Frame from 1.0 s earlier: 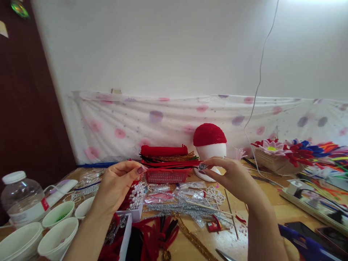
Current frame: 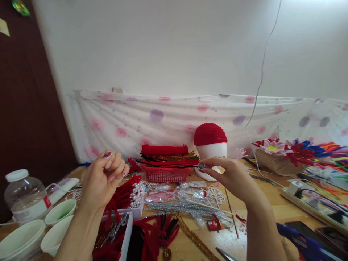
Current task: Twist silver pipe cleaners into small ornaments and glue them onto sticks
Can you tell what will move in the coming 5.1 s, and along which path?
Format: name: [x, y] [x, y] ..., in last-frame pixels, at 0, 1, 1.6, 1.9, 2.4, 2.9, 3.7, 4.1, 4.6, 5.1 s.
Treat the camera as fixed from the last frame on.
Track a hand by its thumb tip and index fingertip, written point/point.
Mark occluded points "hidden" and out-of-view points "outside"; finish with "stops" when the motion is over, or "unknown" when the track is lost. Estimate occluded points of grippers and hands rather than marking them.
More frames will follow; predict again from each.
coiled silver pipe cleaner ornament: [201, 166] [194, 166] [172, 180] [171, 184] [173, 188] [161, 170] [170, 174] [173, 173] [170, 180] [166, 175]
left hand: [120, 156]/[106, 169] [150, 162]/[147, 173] [176, 182]/[173, 181] [176, 183]/[172, 186] [178, 190]/[172, 190] [162, 171]/[159, 172] [174, 178]/[168, 182] [171, 172]/[171, 183] [170, 175]/[172, 185] [166, 172]/[165, 182]
right hand: [204, 167]/[199, 166] [197, 167]/[191, 164] [173, 181]/[165, 176] [173, 186]/[163, 181] [174, 188]/[161, 184] [168, 171]/[158, 166] [171, 168]/[179, 181] [173, 170]/[181, 182] [171, 173]/[178, 187] [204, 151]/[209, 182]

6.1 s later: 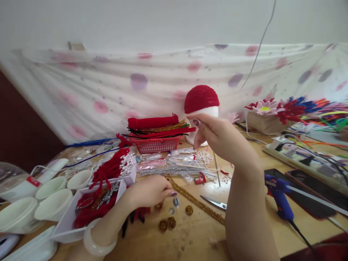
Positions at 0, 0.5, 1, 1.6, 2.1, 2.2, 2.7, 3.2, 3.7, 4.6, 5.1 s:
silver pipe cleaner: hidden hidden [177, 160] [175, 140] [152, 143] [152, 143] [155, 141] [161, 143] [162, 141] [169, 148] [191, 149]
left hand: [171, 190]/[165, 200] [174, 171]/[175, 169] [174, 167]/[173, 163] [168, 139]/[173, 139] [147, 141]/[149, 153] [148, 139]/[153, 149] [130, 131]/[133, 137] [149, 145]/[154, 144] [143, 137]/[143, 144] [151, 151]/[151, 155] [155, 157]/[158, 158]
right hand: [196, 123]/[184, 122] [220, 116]/[210, 129] [212, 137]/[204, 140] [181, 141]/[174, 149] [163, 145]/[157, 145] [158, 143]/[154, 149] [167, 137]/[163, 143] [167, 138]/[162, 145] [165, 140]/[164, 149] [172, 145]/[166, 156] [172, 155]/[173, 163]

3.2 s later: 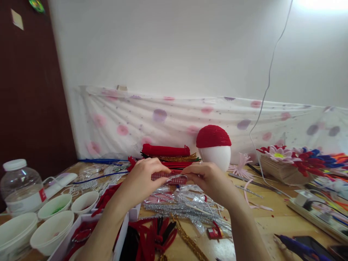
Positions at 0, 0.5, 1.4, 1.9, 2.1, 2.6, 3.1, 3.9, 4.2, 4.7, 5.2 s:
silver pipe cleaner: [178, 176] [182, 175] [186, 183] [208, 188] [205, 188] [182, 180] [173, 166] [173, 171] [179, 173] [179, 188] [169, 164]
left hand: [166, 176]/[171, 176] [164, 168]/[163, 175] [167, 183]/[168, 188] [168, 191]/[171, 192] [170, 192]/[171, 198] [171, 174]/[171, 181] [169, 159]/[168, 161] [168, 161]/[170, 163] [172, 165]/[171, 168] [173, 188]/[171, 196] [166, 158]/[164, 162]
right hand: [185, 173]/[179, 179] [184, 175]/[183, 184] [189, 181]/[182, 192] [187, 192]/[189, 202] [186, 193]/[188, 202] [187, 177]/[181, 187] [173, 169]/[166, 172] [174, 172]/[173, 181] [182, 174]/[178, 182] [186, 187]/[190, 200] [169, 169]/[168, 176]

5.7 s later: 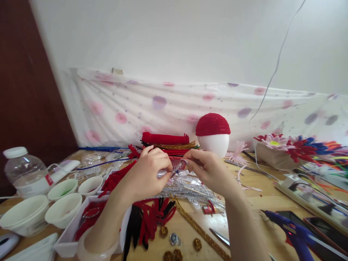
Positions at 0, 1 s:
silver pipe cleaner: [180, 162] [173, 165]
left hand: [168, 169]/[168, 176] [166, 163]/[165, 168]
right hand: [188, 160]/[187, 168] [179, 163]/[174, 170]

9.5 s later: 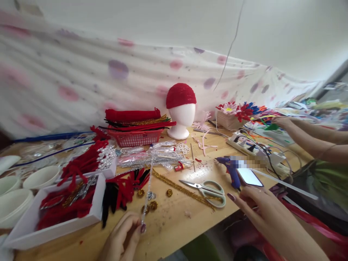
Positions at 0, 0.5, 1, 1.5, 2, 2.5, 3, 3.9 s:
silver pipe cleaner: hidden [139, 232] [152, 233] [162, 260] [157, 239] [155, 231] outside [160, 239]
right hand: [224, 194]/[232, 200] [146, 235]/[142, 246] [148, 235]/[145, 244] outside [161, 239]/[153, 251] [156, 237]/[149, 238] [164, 256]/outside [163, 243]/outside

